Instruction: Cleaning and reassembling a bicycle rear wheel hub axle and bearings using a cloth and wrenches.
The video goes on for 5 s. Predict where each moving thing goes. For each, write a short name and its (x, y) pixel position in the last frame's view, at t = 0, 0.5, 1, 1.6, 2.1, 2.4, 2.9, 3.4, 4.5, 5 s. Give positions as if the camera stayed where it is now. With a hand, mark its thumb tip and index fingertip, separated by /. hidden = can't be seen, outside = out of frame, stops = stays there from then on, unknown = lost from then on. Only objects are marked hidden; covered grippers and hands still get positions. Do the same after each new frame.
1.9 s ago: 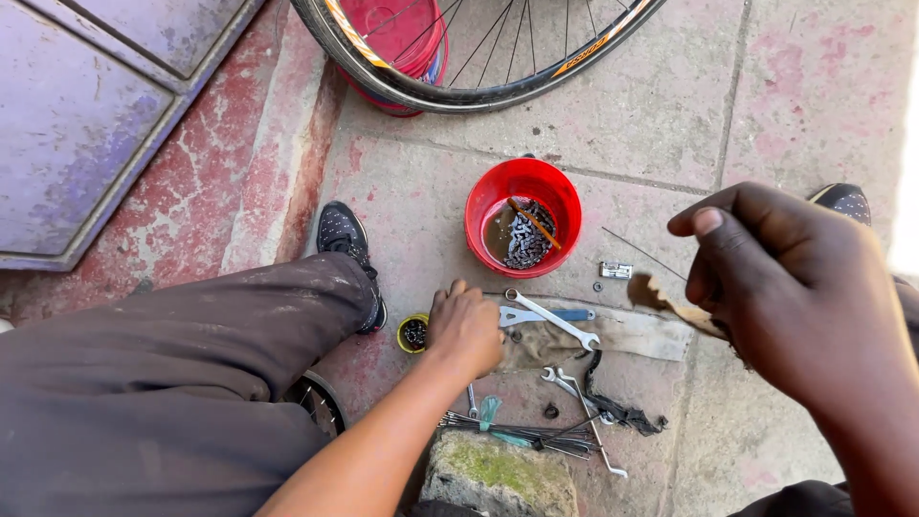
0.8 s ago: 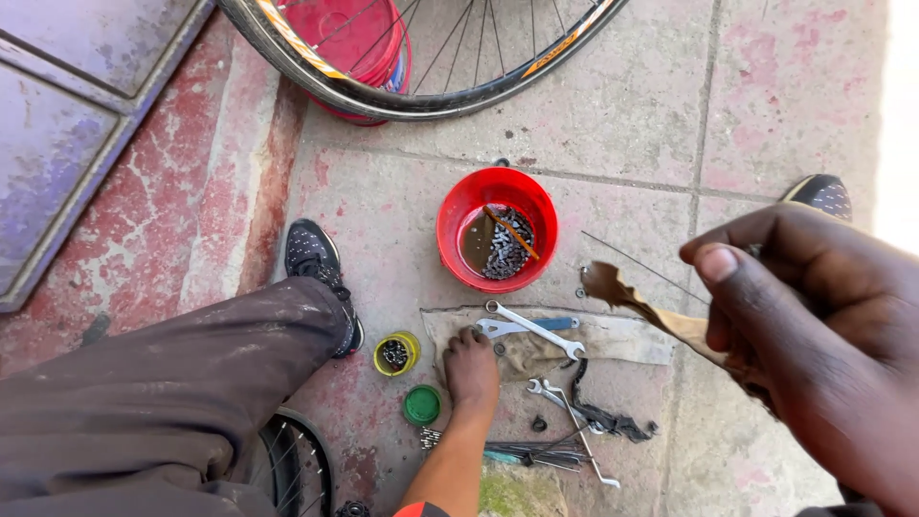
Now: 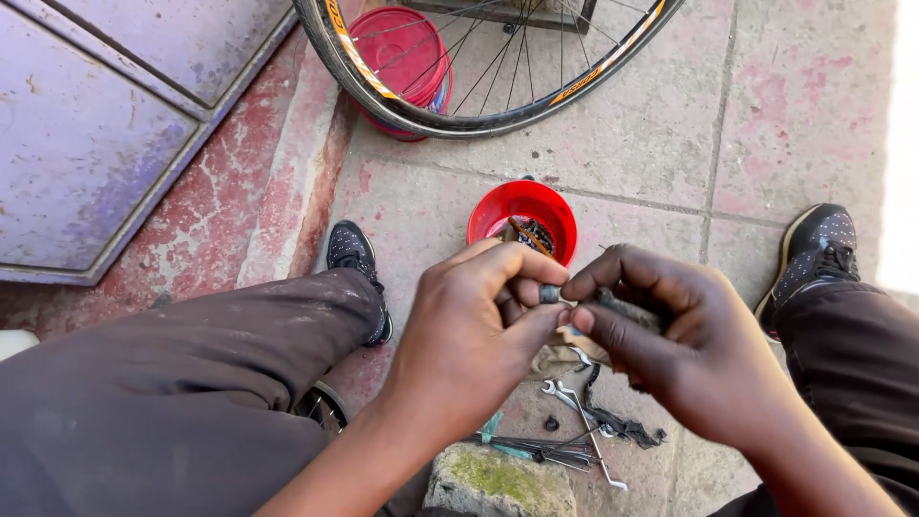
dirty brown rag: (603, 327) (648, 327) (631, 348) (667, 342) (674, 341) (673, 341) (625, 335) (606, 344) (594, 349) (601, 319)
small metal axle cone nut: (549, 293) (569, 304) (562, 295) (593, 320) (594, 319) (595, 325) (569, 297) (558, 291) (563, 301) (561, 304)
left hand: (561, 317)/(563, 288) (554, 341)/(581, 292) (548, 329)/(566, 277) (568, 348)/(579, 294) (576, 352)/(590, 299) (586, 361)/(584, 300) (567, 334)/(567, 291) (556, 327)/(554, 284) (558, 334)/(556, 303) (554, 324)/(565, 311)
right hand: (579, 319)/(575, 318) (590, 328)/(603, 321) (642, 313)/(601, 289) (605, 353)/(619, 322) (613, 354)/(620, 321) (616, 346)/(618, 320) (657, 322)/(600, 300) (599, 320)/(594, 294) (592, 311)/(582, 301) (578, 329)/(580, 317)

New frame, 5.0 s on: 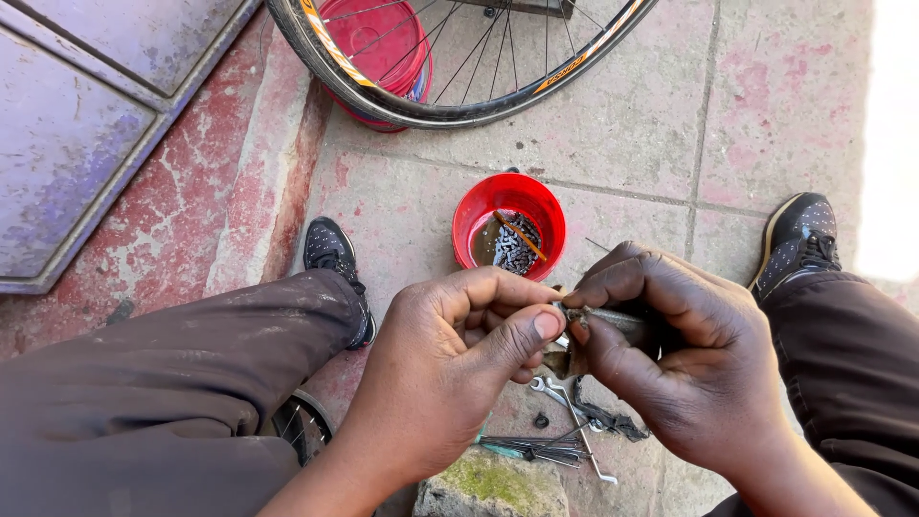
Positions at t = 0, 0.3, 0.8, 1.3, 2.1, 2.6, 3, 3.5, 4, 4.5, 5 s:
dirty brown rag: (603, 327) (585, 358) (604, 359) (591, 362) (598, 383) (588, 369) (586, 377) (601, 387) (583, 381) (594, 352) (598, 344)
small metal axle cone nut: (561, 310) (566, 314) (584, 322) (566, 309) (557, 311) (551, 313) (552, 324) (570, 343) (557, 322) (504, 288) (499, 336)
left hand: (553, 332)/(565, 318) (553, 337)/(564, 313) (567, 346)/(577, 314) (551, 332)/(565, 297) (563, 359)/(609, 307) (543, 337)/(561, 272) (542, 344)/(574, 293) (559, 350)/(594, 318) (550, 340)/(589, 283) (513, 319)/(534, 286) (558, 349)/(542, 368)
right hand: (578, 336)/(580, 325) (591, 330)/(586, 315) (617, 299)/(608, 281) (593, 319)/(588, 298) (593, 329)/(581, 317) (584, 332)/(579, 325) (575, 338)/(576, 338) (601, 328)/(587, 335) (567, 345)/(559, 319) (593, 314)/(568, 288) (602, 293)/(592, 280)

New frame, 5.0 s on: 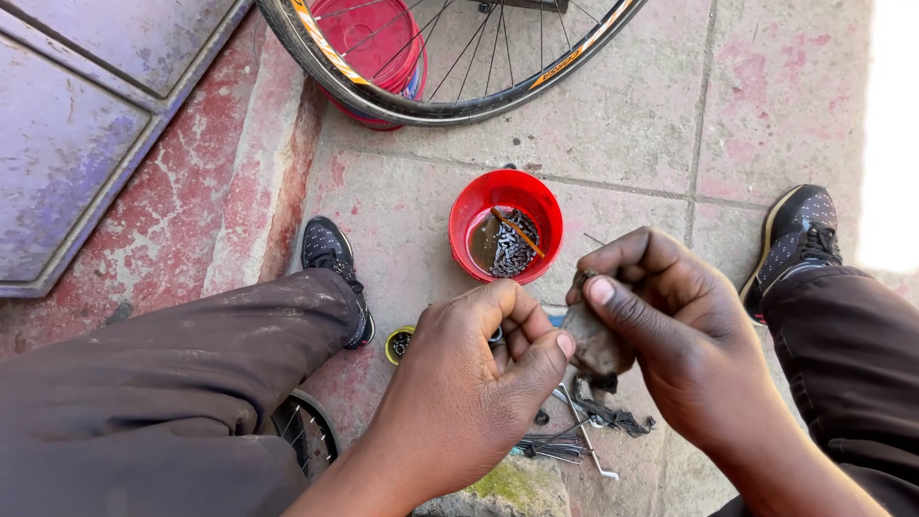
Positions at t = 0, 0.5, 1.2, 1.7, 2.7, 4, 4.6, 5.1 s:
dirty brown rag: (596, 342) (581, 322) (566, 353) (601, 320) (595, 336) (592, 349) (576, 360) (576, 387)
small metal axle cone nut: (495, 336) (489, 329) (481, 318) (515, 299) (531, 320) (541, 322) (544, 325) (560, 315)
left hand: (556, 348)/(539, 367) (554, 333)/(524, 366) (530, 307)/(544, 319) (510, 324)/(548, 272) (514, 352)/(546, 255) (528, 343)/(538, 319) (538, 354)/(551, 328) (540, 344)/(564, 306)
right hand: (599, 291)/(589, 277) (612, 283)/(602, 277) (557, 332)/(567, 328) (594, 303)/(587, 287) (559, 351)/(559, 352) (569, 364)/(572, 343) (558, 353)/(569, 353) (578, 329)/(573, 326)

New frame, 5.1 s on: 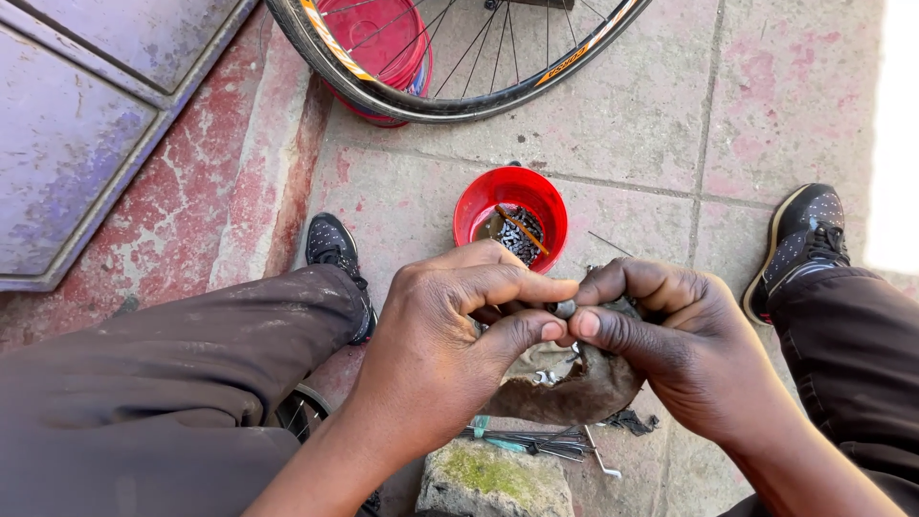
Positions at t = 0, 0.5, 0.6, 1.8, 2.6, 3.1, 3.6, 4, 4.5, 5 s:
dirty brown rag: (582, 381) (600, 361) (599, 361) (607, 369) (602, 363) (599, 369) (598, 365) (562, 369) (596, 327) (583, 332)
left hand: (546, 336)/(570, 297) (549, 338)/(570, 308) (547, 338)/(568, 306) (560, 338)/(576, 300) (554, 330)/(568, 286) (544, 320)/(557, 310) (542, 338)/(532, 334) (510, 289)/(500, 310) (551, 323)/(533, 327) (540, 313)/(531, 330)
right hand: (584, 323)/(579, 320) (597, 305)/(590, 287) (594, 305)/(586, 291) (600, 320)/(592, 319) (600, 305)/(592, 309) (590, 313)/(590, 318) (593, 309)/(578, 311) (571, 331)/(568, 355) (565, 345)/(566, 341) (574, 330)/(573, 338)

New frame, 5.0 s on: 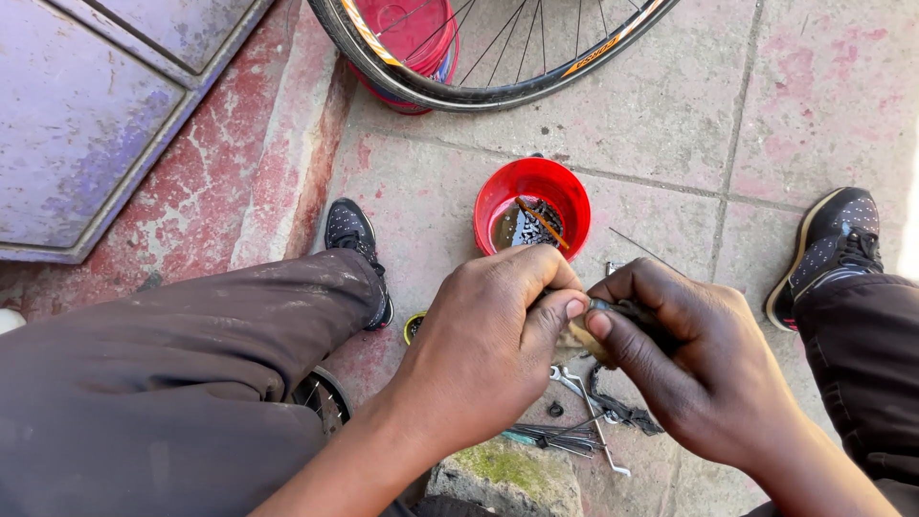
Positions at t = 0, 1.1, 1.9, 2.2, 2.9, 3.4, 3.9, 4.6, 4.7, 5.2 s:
dirty brown rag: (610, 325) (607, 352) (617, 368) (612, 371) (621, 374) (621, 374) (618, 376) (607, 358) (611, 358) (626, 377)
small metal axle cone nut: (599, 304) hidden hidden hidden (614, 307) (623, 303) (619, 305) (614, 308) (615, 309) (625, 314)
left hand: (569, 303)/(560, 319) (583, 305)/(580, 314) (578, 301)/(577, 307) (581, 306)/(578, 312) (583, 302)/(585, 303) (586, 295)/(583, 299) (582, 294)/(579, 295) (574, 282)/(568, 288) (576, 281)/(570, 286) (593, 302)/(586, 304)
right hand: (600, 323)/(597, 331) (627, 298)/(614, 319) (616, 301)/(607, 316) (626, 286)/(604, 322) (632, 267)/(616, 331) (642, 268)/(609, 308) (634, 284)/(602, 315) (640, 296)/(598, 323) (645, 292)/(596, 300) (633, 271)/(646, 351)

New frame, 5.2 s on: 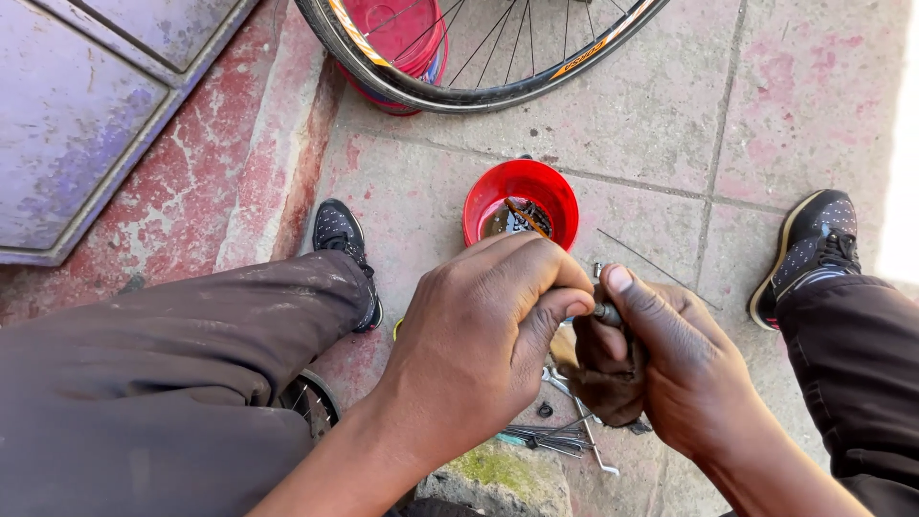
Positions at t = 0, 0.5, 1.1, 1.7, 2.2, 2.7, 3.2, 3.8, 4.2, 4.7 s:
dirty brown rag: (609, 376) (610, 358) (605, 369) (611, 363) (663, 299) (659, 264) (582, 305) (556, 325) (626, 282) (618, 289)
small metal axle cone nut: (609, 313) (603, 303) (605, 310) (582, 324) (541, 240) (569, 271) (561, 286) (548, 272) (578, 295) hidden
left hand: (576, 302)/(568, 304) (575, 292)/(566, 289) (580, 299)/(568, 297) (595, 341)/(595, 319) (544, 268)/(553, 232) (556, 281)/(595, 255) (554, 302)/(585, 265) (533, 301)/(558, 239) (564, 286)/(591, 281) (569, 308)/(579, 290)
right hand: (617, 270)/(630, 350) (619, 283)/(594, 317) (620, 282)/(596, 326) (673, 244)/(581, 299) (720, 256)/(703, 229) (679, 258)/(681, 231) (597, 338)/(585, 309) (570, 322)/(551, 305) (653, 288)/(620, 268) (594, 320)/(603, 319)

